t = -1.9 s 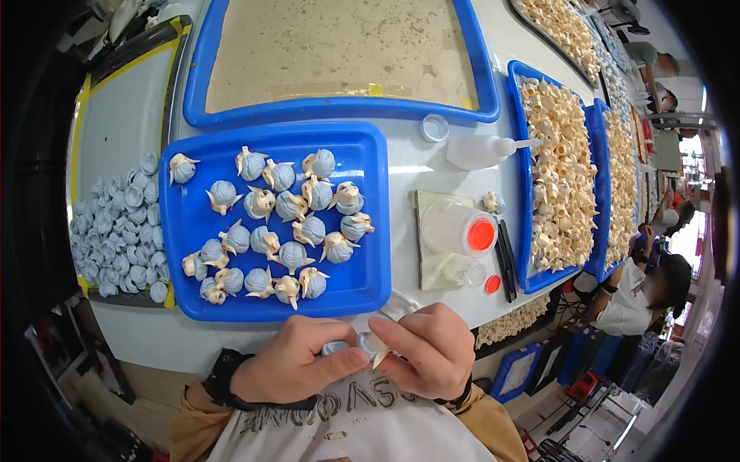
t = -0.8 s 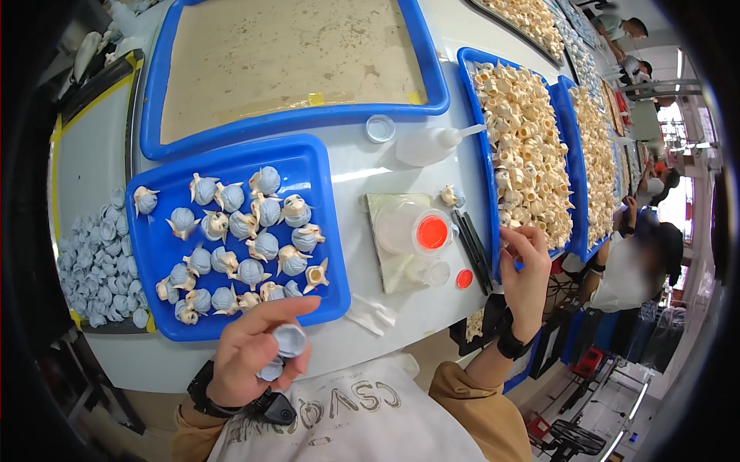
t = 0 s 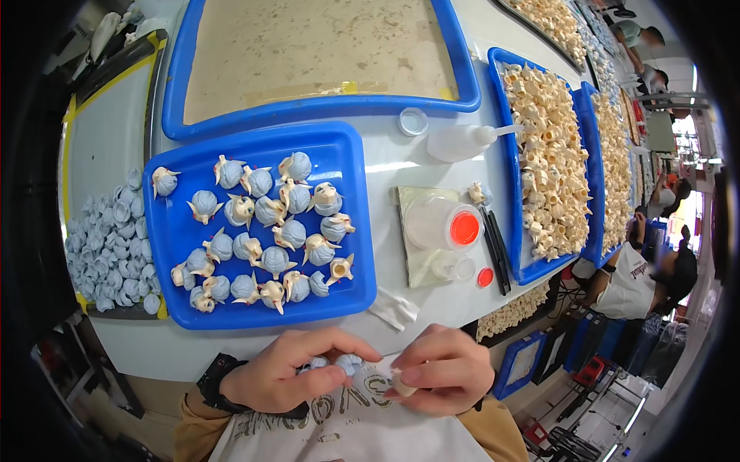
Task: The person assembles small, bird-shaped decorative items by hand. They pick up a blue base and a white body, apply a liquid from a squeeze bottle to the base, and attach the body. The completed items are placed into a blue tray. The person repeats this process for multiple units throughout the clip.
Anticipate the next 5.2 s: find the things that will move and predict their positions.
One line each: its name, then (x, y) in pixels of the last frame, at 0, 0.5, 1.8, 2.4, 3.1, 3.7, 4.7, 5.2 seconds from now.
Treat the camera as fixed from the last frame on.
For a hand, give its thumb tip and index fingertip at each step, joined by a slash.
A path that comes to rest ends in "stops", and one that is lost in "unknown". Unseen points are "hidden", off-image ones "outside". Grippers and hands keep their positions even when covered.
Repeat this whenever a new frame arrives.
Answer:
cream figurine head with pointed ears: (402, 382) hidden (469, 273) (474, 278) (365, 370) (359, 361) (155, 280) (158, 270)
light blue hair cap: (348, 365) (336, 365) (355, 356) (350, 351) (350, 373) (343, 366) (145, 272) (169, 266)
handful of light blue hair caps: (316, 366) (310, 368) (309, 360) (300, 353) (304, 362) (315, 371) (140, 299) (150, 307)
left hand: (348, 374)/(367, 359) (359, 381)/(356, 367) (354, 373)/(364, 332) (344, 374)/(352, 332) (346, 387)/(362, 359) (363, 393)/(367, 369) (164, 295)/(163, 232) (140, 269)/(175, 245)
right hand: (392, 394)/(398, 380) (365, 376)/(355, 351) (467, 287)/(480, 264) (464, 290)/(488, 277) (369, 384)/(368, 364) (344, 385)/(351, 363) (345, 311)/(333, 283) (338, 309)/(334, 288)

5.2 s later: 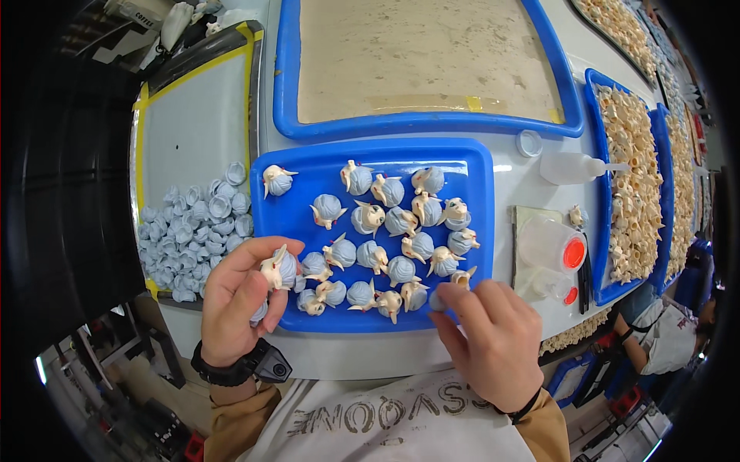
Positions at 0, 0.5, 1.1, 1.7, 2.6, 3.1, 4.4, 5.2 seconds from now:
light blue hair cap: (438, 300) (460, 292) (459, 285) (461, 279) (469, 286) (455, 291) (459, 279) (458, 292)
cream figurine head with pointed ears: (272, 273) (274, 294) (280, 307) (287, 303) (292, 308) (292, 306) (291, 250) (290, 197)
light blue hair cap: (286, 269) (290, 289) (294, 302) (301, 298) (306, 299) (306, 299) (283, 247) (290, 208)
handful of light blue hair caps: (259, 310) (261, 305) (264, 300) (269, 298) (268, 303) (267, 301) (252, 285) hidden
left hand: (256, 274)/(288, 246) (258, 305)/(293, 271) (261, 316)/(299, 282) (270, 313)/(302, 281) (275, 317)/(315, 284) (275, 315)/(315, 282) (293, 264)/(281, 231) (418, 371)/(421, 326)
right hand: (450, 318)/(453, 298) (458, 314)/(478, 281) (463, 305)/(477, 278) (470, 301)/(479, 274) (475, 297)/(480, 272) (464, 308)/(470, 282) (471, 294)/(470, 269) (467, 308)/(463, 286)

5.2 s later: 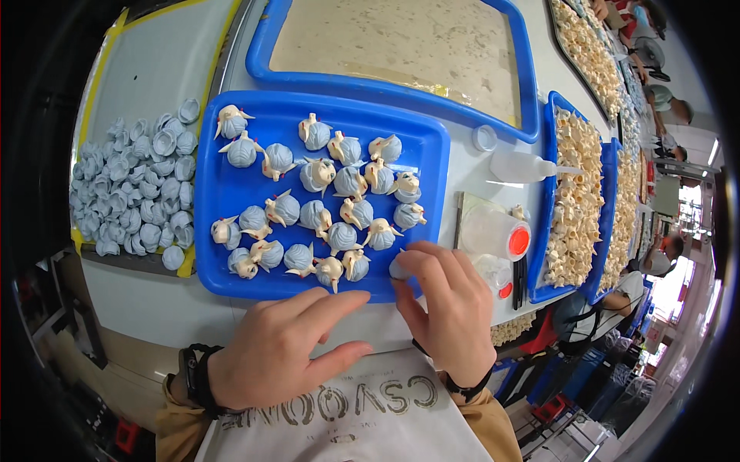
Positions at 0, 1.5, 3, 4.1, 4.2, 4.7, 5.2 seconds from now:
cream figurine head with pointed ears: hidden (425, 353) (396, 285) (389, 280) stops
light blue hair cap: (400, 268) (447, 353) (391, 277) (390, 270) stops
handful of light blue hair caps: hidden (365, 372) (308, 377) hidden hidden hidden hidden
left hand: (357, 349)/(363, 298) (414, 363)/(411, 345) (362, 398)/(357, 388) outside outside outside (347, 267)/(349, 287)
right hand: (407, 287)/(406, 262) (422, 376)/(452, 337) (388, 293)/(404, 247) (519, 433)/(541, 428) (553, 425)/(582, 418) (568, 291)/(576, 283) (529, 275)/(546, 272)

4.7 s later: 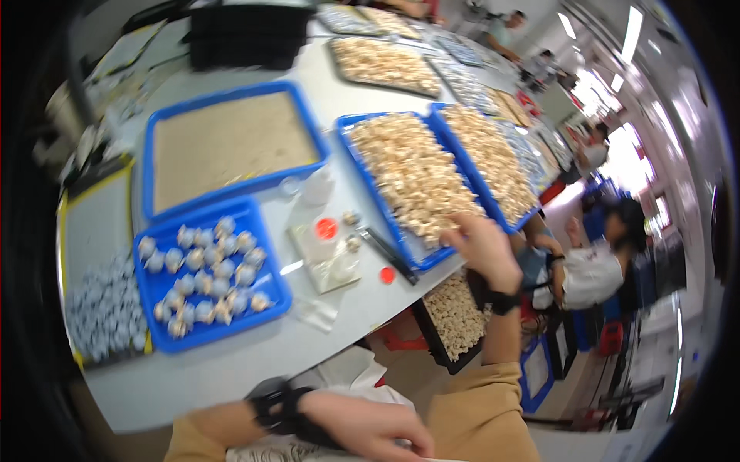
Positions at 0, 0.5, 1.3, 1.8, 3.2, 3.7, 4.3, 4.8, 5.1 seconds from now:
handful of light blue hair caps: hidden hidden hidden hidden (227, 346) (223, 343) (226, 342) (211, 340) (201, 339)
cream figurine head with pointed ears: hidden hidden hidden hidden (342, 264) (349, 269) (271, 337) (269, 343) (258, 330)
light blue hair cap: hidden hidden hidden hidden (254, 343) (253, 346) (261, 338) (261, 341) (241, 306)
left hand: outside (195, 292)/(206, 306) (254, 332)/(270, 331) (261, 356)/(270, 360) (250, 354)/(266, 337) (244, 357)/(257, 336) (259, 355)/(263, 327) (246, 344)/(256, 330) (195, 316)/(208, 307)
right hand: (446, 235)/(453, 224) (412, 252)/(424, 238) (283, 345)/(295, 333) (287, 369)/(276, 346) (349, 284)/(345, 256) (354, 287)/(359, 263) (274, 364)/(272, 329) (275, 356)/(268, 320) (269, 323)/(250, 278)

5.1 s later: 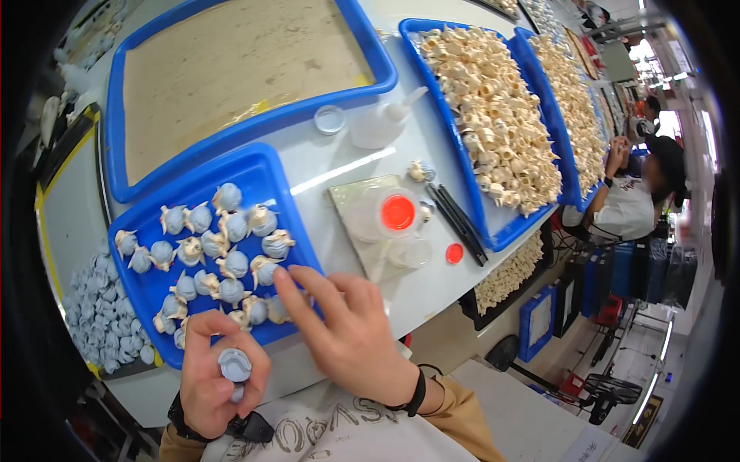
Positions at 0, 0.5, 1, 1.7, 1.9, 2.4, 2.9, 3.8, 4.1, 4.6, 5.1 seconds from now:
handful of light blue hair caps: (236, 392) (243, 384) hidden hidden hidden (274, 385) hidden hidden (259, 368) stops
cream figurine head with pointed ears: (304, 348) (279, 313) stops
cream figurine head with pointed ears: hidden hidden hidden hidden hidden (509, 225) (386, 400) (449, 263) (434, 255) (425, 255) (438, 258)
light blue hair cap: (235, 365) (248, 363) (249, 360) (277, 358) (293, 363) (313, 388) (324, 382) (299, 356) (297, 354) (301, 357) (311, 366)
left hand: (221, 368)/(233, 328) (235, 372)/(255, 333) (252, 380)/(244, 308) (279, 373)/(304, 322) (286, 370)/(310, 317) (315, 400)/(331, 378) (314, 383)/(342, 365) (289, 371)/(307, 335) (295, 371)/(303, 332) (302, 377)/(310, 338) (305, 381)/(309, 344)
right hand: (313, 319)/(289, 271) (481, 259)/(490, 238) (485, 267)/(491, 257) (505, 235)/(510, 216) (514, 235)/(515, 210) (502, 230)/(510, 214) (374, 425)/(389, 401) (444, 279)/(459, 253) (434, 269)/(445, 243) (429, 266)/(433, 236) (431, 275)/(453, 251)

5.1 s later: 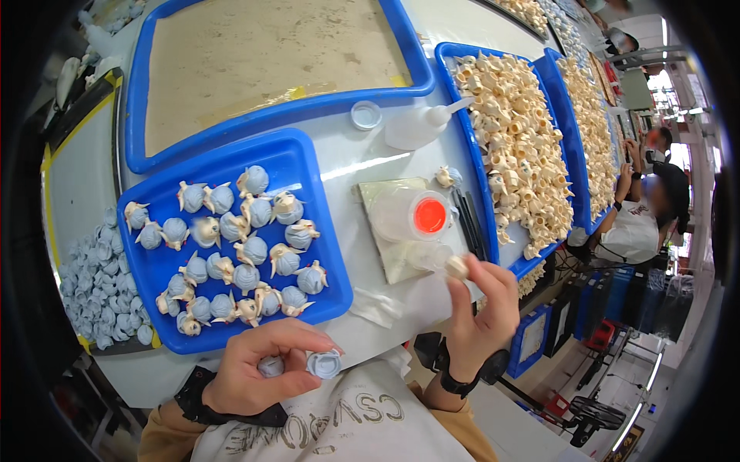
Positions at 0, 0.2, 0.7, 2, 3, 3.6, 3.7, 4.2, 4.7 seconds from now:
handful of light blue hair caps: (271, 366) (269, 367) (275, 373) (259, 366) (287, 379) (294, 369) (295, 367) (301, 358) (308, 347)
cream figurine head with pointed ears: (457, 267) (409, 384) (350, 371) (321, 291) stops
light blue hair cap: (324, 364) (329, 368) (338, 365) hidden (316, 294) stops
cream figurine head with pointed ears: hidden hidden hidden hidden (337, 404) (323, 371) (321, 364) (469, 269) (444, 260)
left hand: (314, 378)/(323, 341) (323, 385)/(328, 354) (324, 377)/(340, 350) (253, 377)/(288, 364) (328, 394)/(332, 383) (309, 374)/(310, 371) (310, 372)/(311, 368) (295, 364)/(312, 313) (301, 365)/(318, 321)
right hand: (447, 283)/(472, 261) (389, 400)/(418, 364) (349, 382)/(362, 356) (337, 347)/(329, 298) (361, 416)/(351, 403) (323, 389)/(331, 361) (321, 385)/(328, 355) (470, 282)/(483, 256) (446, 272)/(452, 243)

